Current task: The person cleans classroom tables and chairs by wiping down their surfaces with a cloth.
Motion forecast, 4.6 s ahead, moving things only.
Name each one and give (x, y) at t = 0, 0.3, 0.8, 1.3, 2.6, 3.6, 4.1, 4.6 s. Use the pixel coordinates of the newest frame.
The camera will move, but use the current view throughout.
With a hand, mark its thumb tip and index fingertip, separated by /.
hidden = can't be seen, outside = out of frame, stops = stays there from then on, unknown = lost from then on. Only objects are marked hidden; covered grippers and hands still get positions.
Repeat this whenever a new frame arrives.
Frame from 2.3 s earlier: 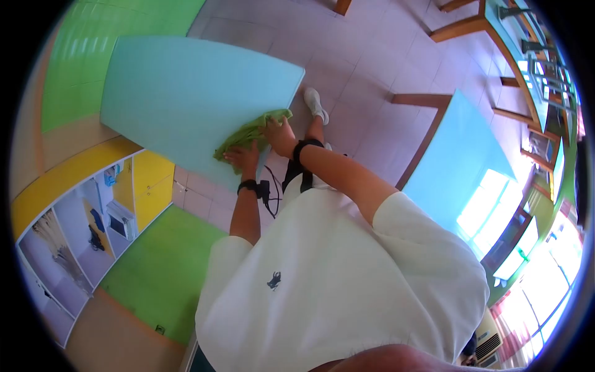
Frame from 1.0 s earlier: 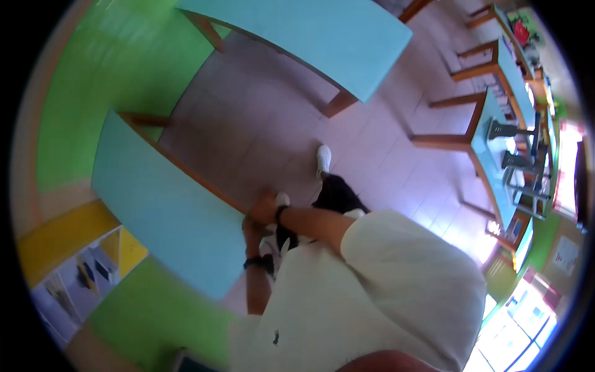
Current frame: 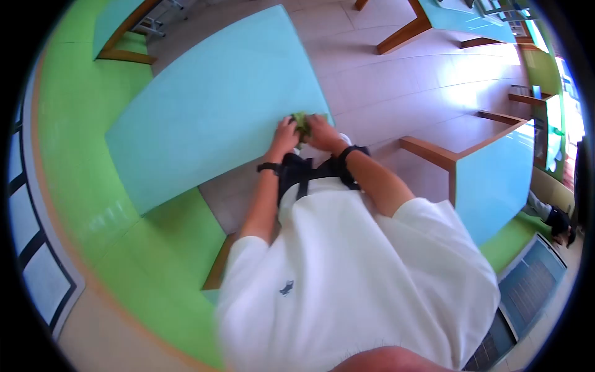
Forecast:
green cleaning cloth: (302, 124) (271, 114) (304, 101) (237, 112) (217, 170) (200, 162) (175, 171) (197, 163)
left hand: (294, 133)/(295, 123) (267, 127)/(262, 110) (302, 111)/(308, 98) (236, 122)/(226, 111) (208, 180)/(206, 172) (201, 181)/(201, 167) (173, 201)/(172, 190) (174, 186)/(173, 181)
right hand: (303, 138)/(303, 122) (281, 141)/(277, 121) (283, 145)/(281, 129) (253, 132)/(252, 120) (228, 167)/(230, 160) (207, 188)/(211, 172) (178, 192)/(173, 179) (200, 181)/(198, 174)

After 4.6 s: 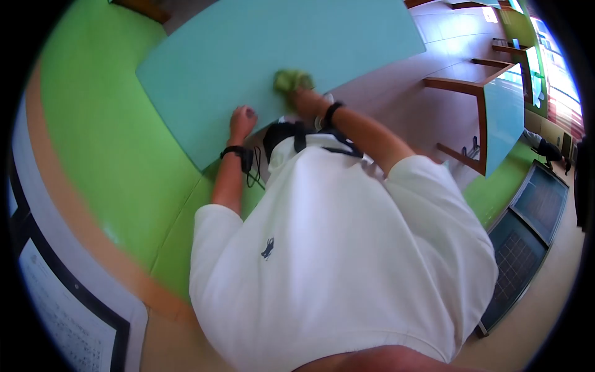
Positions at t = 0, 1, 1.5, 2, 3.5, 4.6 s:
green cleaning cloth: (292, 82) (373, 23) (350, 6) (421, 21) outside outside
left hand: (254, 117)/(251, 112) (333, 58)/(319, 39) (354, 20)/(351, 2) (413, 28)/(420, 23) outside outside
right hand: (297, 104)/(291, 96) (370, 44)/(369, 30) (397, 32)/(406, 28) (416, 35)/(426, 37) (421, 35)/(431, 35) (424, 37)/(434, 40)

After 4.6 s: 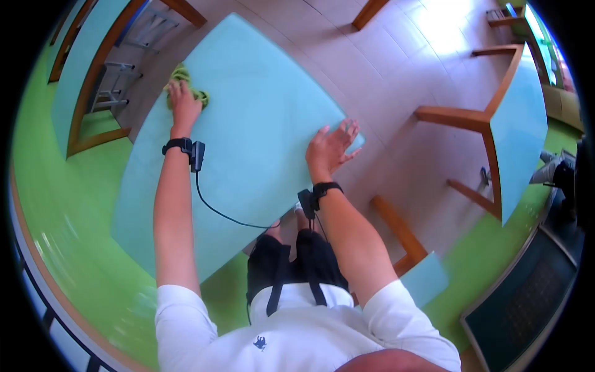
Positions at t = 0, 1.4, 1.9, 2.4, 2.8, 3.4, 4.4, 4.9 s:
green cleaning cloth: (185, 87) (301, 89) (310, 123) (266, 154) (248, 140) (320, 131) (344, 135) (319, 136)
left hand: (194, 98)/(183, 78) (305, 110)/(302, 78) (316, 150)/(308, 117) (212, 184)/(208, 176) (204, 190)/(190, 182) unknown
right hand: (327, 130)/(349, 120) (330, 206)/(334, 190) (321, 178)/(318, 161) (242, 182)/(250, 156) (248, 155)/(243, 138) (302, 141)/(316, 120) (321, 143)/(340, 125) (297, 163)/(306, 142)

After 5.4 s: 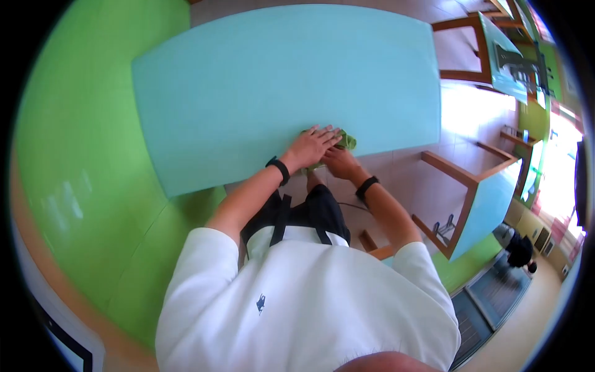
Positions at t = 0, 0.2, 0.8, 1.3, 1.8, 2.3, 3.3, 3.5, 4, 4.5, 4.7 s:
green cleaning cloth: (333, 142) (289, 138) (204, 156) (287, 137) (382, 127) (348, 120) (427, 123) (427, 121) (430, 125) (469, 141) (478, 138)
left hand: (323, 145)/(337, 134) (273, 165)/(281, 147) (223, 185)/(199, 161) (270, 176)/(289, 140) (364, 153)/(380, 127) (331, 146)/(350, 122) (410, 140)/(427, 127) (411, 141)/(428, 128) (423, 140)/(429, 130) (463, 146)/(464, 136) (473, 138)/(473, 131)
right hand: (325, 163)/(316, 154) (298, 170)/(280, 161) (227, 185)/(212, 179) (289, 180)/(276, 168) (360, 166)/(360, 150) (325, 166)/(326, 150) (410, 159)/(412, 144) (411, 154)/(410, 143) (423, 149)/(421, 142) (473, 149)/(473, 144) (485, 145)/(485, 139)

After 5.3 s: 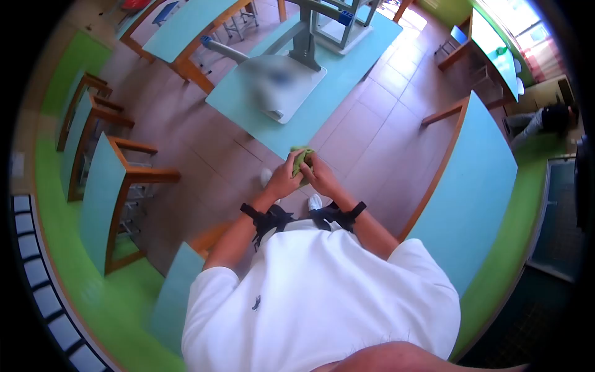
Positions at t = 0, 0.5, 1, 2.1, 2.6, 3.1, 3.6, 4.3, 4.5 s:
green cleaning cloth: (300, 163) (238, 70) (209, 46) (222, 54) (238, 60) (234, 54) (264, 96) (255, 90) (271, 62)
left hand: (301, 173)/(301, 152) (198, 64)/(215, 25) (83, 88)/(61, 80) (41, 140)/(34, 135) (36, 123)/(33, 116) (36, 113)/(36, 104) (161, 78)/(164, 70) (241, 62)/(249, 66) (251, 48)/(262, 55)
right hand: (302, 168)/(302, 159) (242, 85)/(251, 81) (217, 41)/(223, 32) (230, 58)/(237, 41) (239, 62)/(248, 49) (235, 67)/(235, 47) (268, 93)/(276, 91) (274, 79)/(272, 77) (275, 62)/(275, 60)

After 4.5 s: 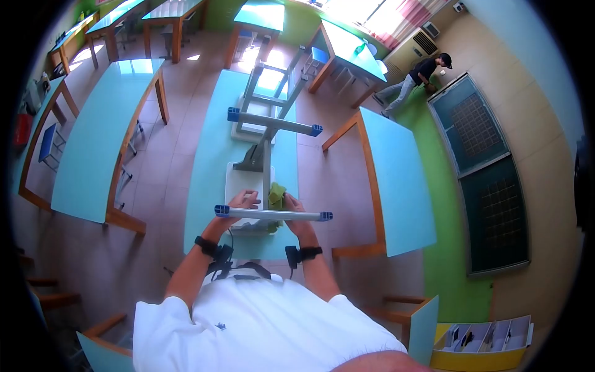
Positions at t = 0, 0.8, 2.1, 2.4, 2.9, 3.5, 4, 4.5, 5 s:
green cleaning cloth: (276, 199) (263, 182) (268, 182) (265, 168) (263, 199) (264, 204) (265, 207) (268, 170) (258, 175)
left hand: (255, 195)/(258, 195) (256, 167)/(257, 162) (260, 178)/(274, 174) (265, 162)/(274, 160) (265, 194)/(271, 195) (260, 202)/(270, 201) (265, 205)/(269, 205) (268, 165)/(274, 164) (237, 191)/(249, 183)
right hand: (284, 199)/(276, 196) (266, 176)/(263, 169) (262, 228)/(282, 212) (263, 213)/(279, 211) (263, 211)/(277, 211) (262, 213)/(278, 213) (260, 212)/(276, 216) (262, 213)/(277, 216) (243, 252)/(267, 248)

